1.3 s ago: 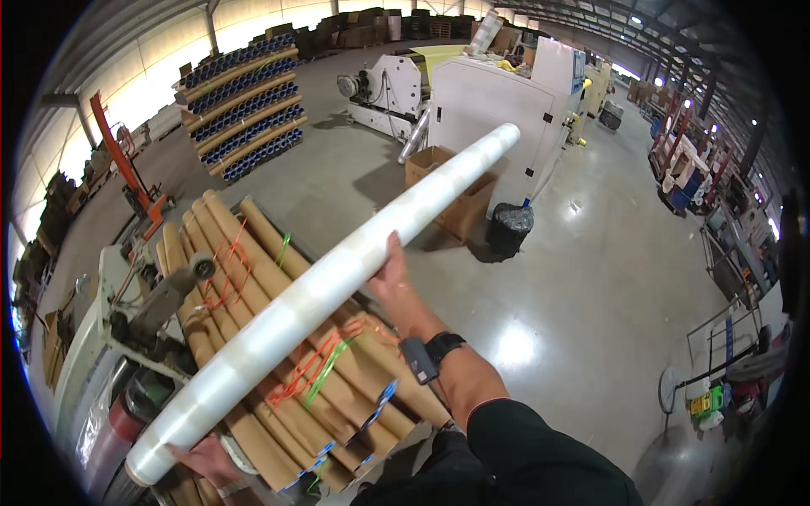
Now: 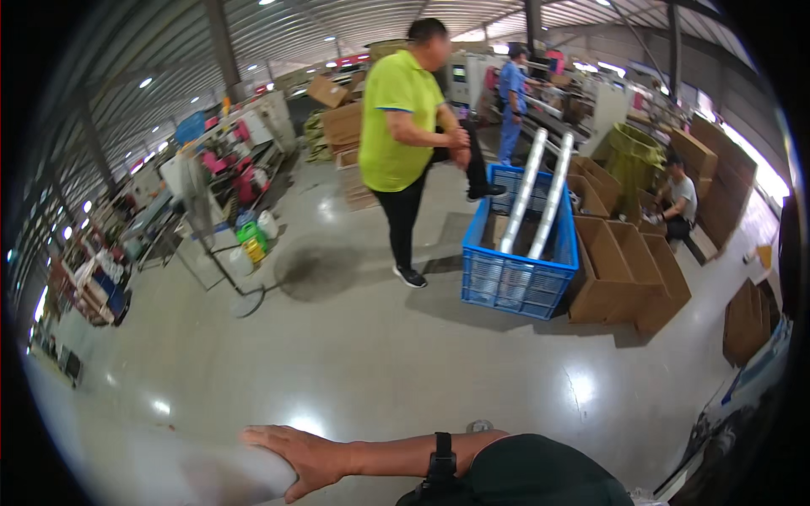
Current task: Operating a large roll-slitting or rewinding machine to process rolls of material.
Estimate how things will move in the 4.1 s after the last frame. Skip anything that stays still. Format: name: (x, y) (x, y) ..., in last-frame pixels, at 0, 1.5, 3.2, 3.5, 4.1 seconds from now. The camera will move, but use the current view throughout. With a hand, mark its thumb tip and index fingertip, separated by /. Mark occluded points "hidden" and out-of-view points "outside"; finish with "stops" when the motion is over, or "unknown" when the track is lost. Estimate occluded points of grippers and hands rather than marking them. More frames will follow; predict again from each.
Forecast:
long white film roll: (190, 471) (528, 211) hidden hidden hidden
left hand: (495, 340)/(314, 278) (511, 270)/(495, 261) outside outside outside
right hand: (276, 489)/(239, 439) (533, 203)/(538, 213) (355, 389)/(355, 390) (284, 485)/(280, 486) outside

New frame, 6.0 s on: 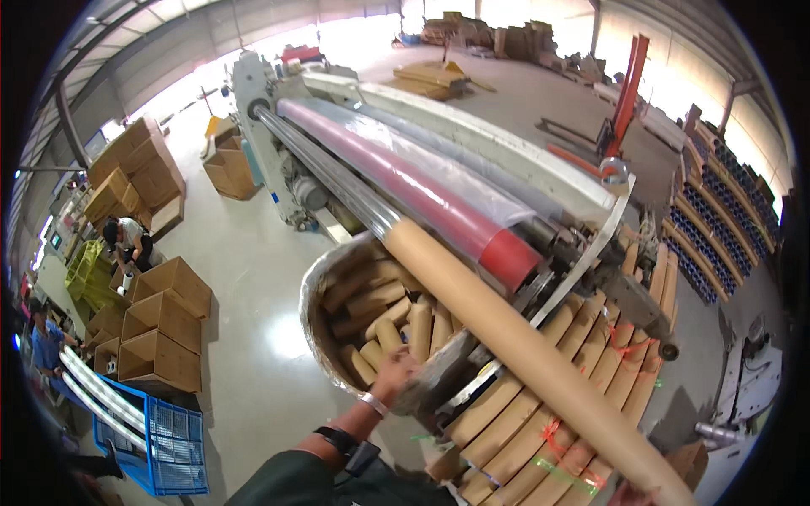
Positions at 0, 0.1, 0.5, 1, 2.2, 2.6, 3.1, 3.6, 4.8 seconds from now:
long cardboard tube: (532, 357) (494, 320) (362, 196) (362, 196) (326, 164) (329, 170) (291, 130) (270, 118) (271, 116)
short cardboard tube: (390, 339) (390, 339) (390, 339) (381, 328) (420, 242) (332, 191) (243, 82) stops
left hand: (411, 356)/(407, 347) (383, 352)/(378, 344) (377, 351)/(368, 335) (406, 358)/(389, 360) (336, 164)/(346, 171) (301, 227)/(310, 226) (234, 203)/(237, 204) (224, 145)/(220, 144) (232, 105)/(234, 109)
right hand: (649, 458)/(648, 435) (623, 437)/(620, 413) (376, 364)/(386, 344) (399, 402)/(414, 389) (505, 358)/(521, 308) (396, 252)/(412, 212) (314, 169)/(329, 142) (275, 129)/(290, 118) (295, 110)/(306, 103)

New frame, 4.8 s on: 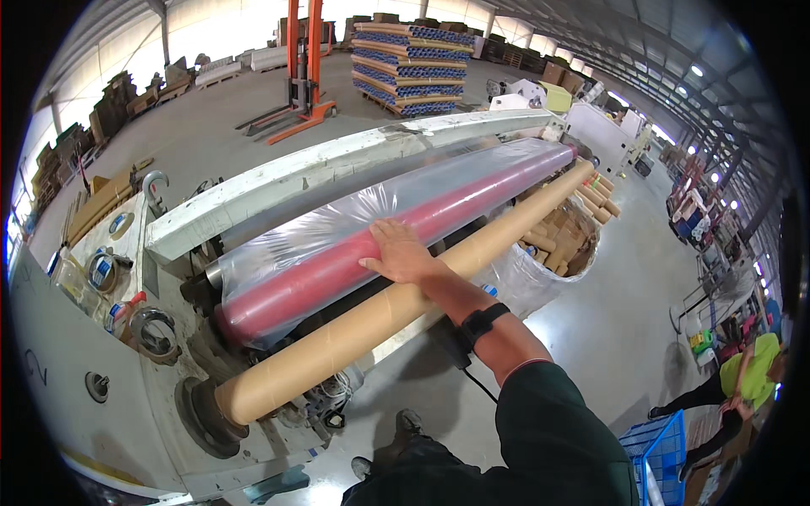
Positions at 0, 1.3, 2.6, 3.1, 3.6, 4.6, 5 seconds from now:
left hand: outside (103, 452)/(78, 442) unknown
right hand: (362, 259)/(372, 223) (359, 257)/(375, 239) (394, 313)/(403, 272) (396, 393)/(397, 364) (413, 408)/(407, 390) (432, 451)/(435, 434) (480, 453)/(481, 444)

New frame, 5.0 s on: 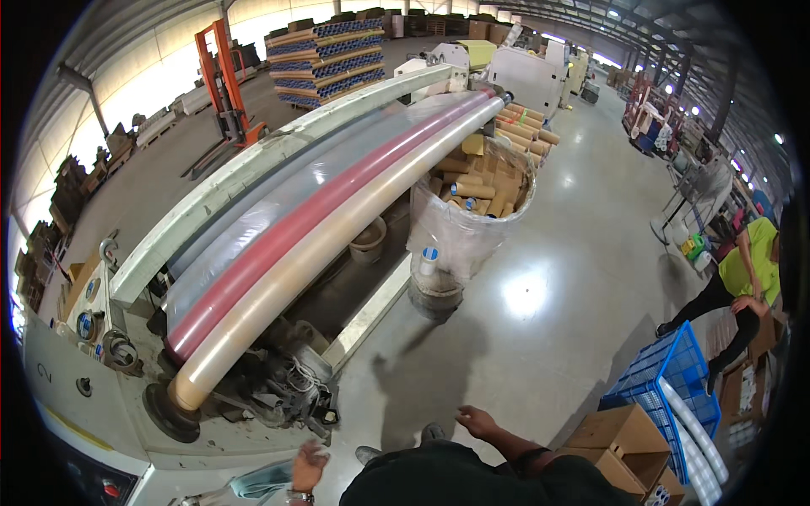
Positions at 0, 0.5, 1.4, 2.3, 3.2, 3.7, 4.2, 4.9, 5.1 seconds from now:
left hand: (328, 459)/(316, 443) (332, 467)/(334, 461) (341, 461)/(336, 456) (325, 455)/(332, 452) (329, 455)/(332, 455) (327, 459)/(330, 454) (329, 462)/(329, 458) (363, 422)/(361, 414) (383, 396)/(379, 395)
right hand: (457, 420)/(459, 410) (504, 433)/(503, 437) (498, 429)/(500, 431) (491, 432)/(490, 433) (491, 434)/(489, 436) (489, 432)/(488, 434) (485, 440)/(488, 439) (523, 410)/(520, 414) (543, 398)/(540, 401)

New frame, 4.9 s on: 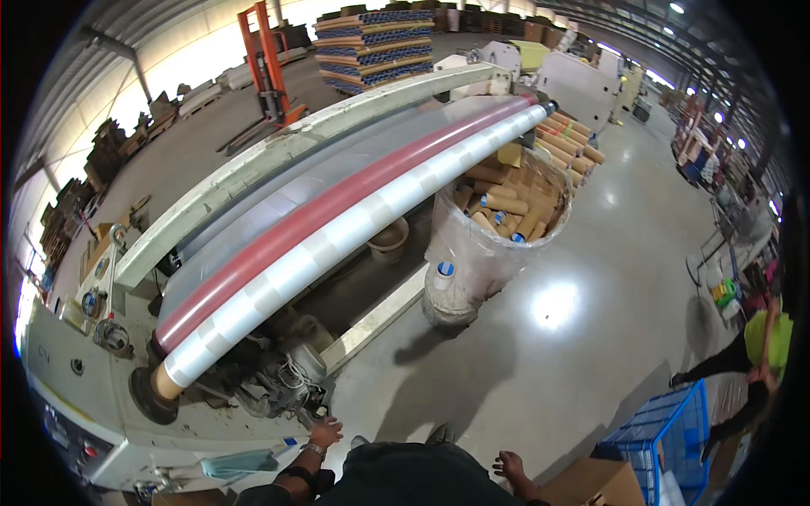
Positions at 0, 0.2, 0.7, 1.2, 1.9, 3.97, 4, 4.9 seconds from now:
left hand: (346, 430)/(347, 421) (369, 411)/(367, 408) (403, 393)/(398, 392) (463, 295)/(458, 294) (504, 293)/(496, 297) (576, 288)/(567, 292) (577, 284)/(567, 287) (586, 266)/(579, 273)
right hand: (506, 455)/(503, 456) (530, 446)/(527, 447) (551, 412)/(548, 415) (576, 389)/(571, 392) (623, 309)/(620, 314) (591, 212)/(589, 217) (591, 214)/(590, 218) (600, 222)/(598, 226)

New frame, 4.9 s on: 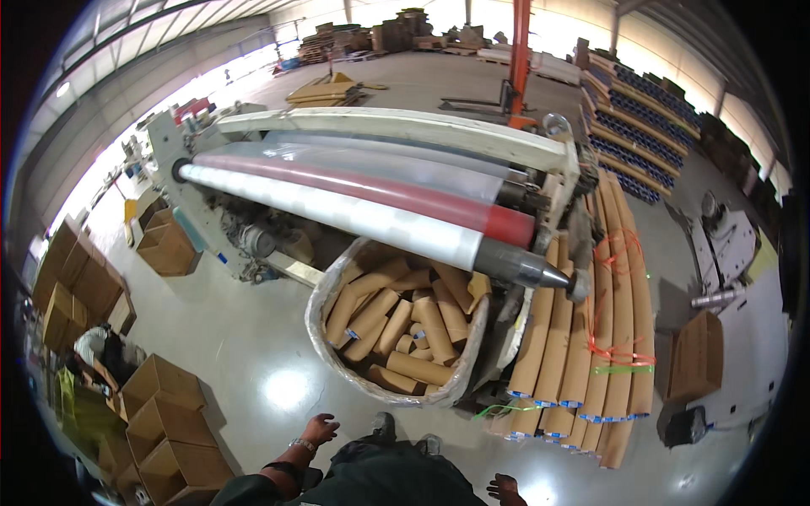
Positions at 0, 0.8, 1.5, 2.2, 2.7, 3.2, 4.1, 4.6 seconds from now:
left hand: (337, 426)/(334, 420) (266, 445)/(267, 443) (214, 417)/(217, 418) (186, 369)/(191, 373) (170, 320)/(171, 322) (161, 287)/(164, 292) (166, 259)/(170, 258) (171, 243)/(176, 244)
right hand: (495, 474)/(495, 474) (385, 421)/(390, 418) (311, 369)/(318, 368) (265, 319)/(273, 321) (232, 287)/(239, 290) (218, 255)/(221, 260) (192, 309)/(198, 311) (181, 318)/(186, 316)

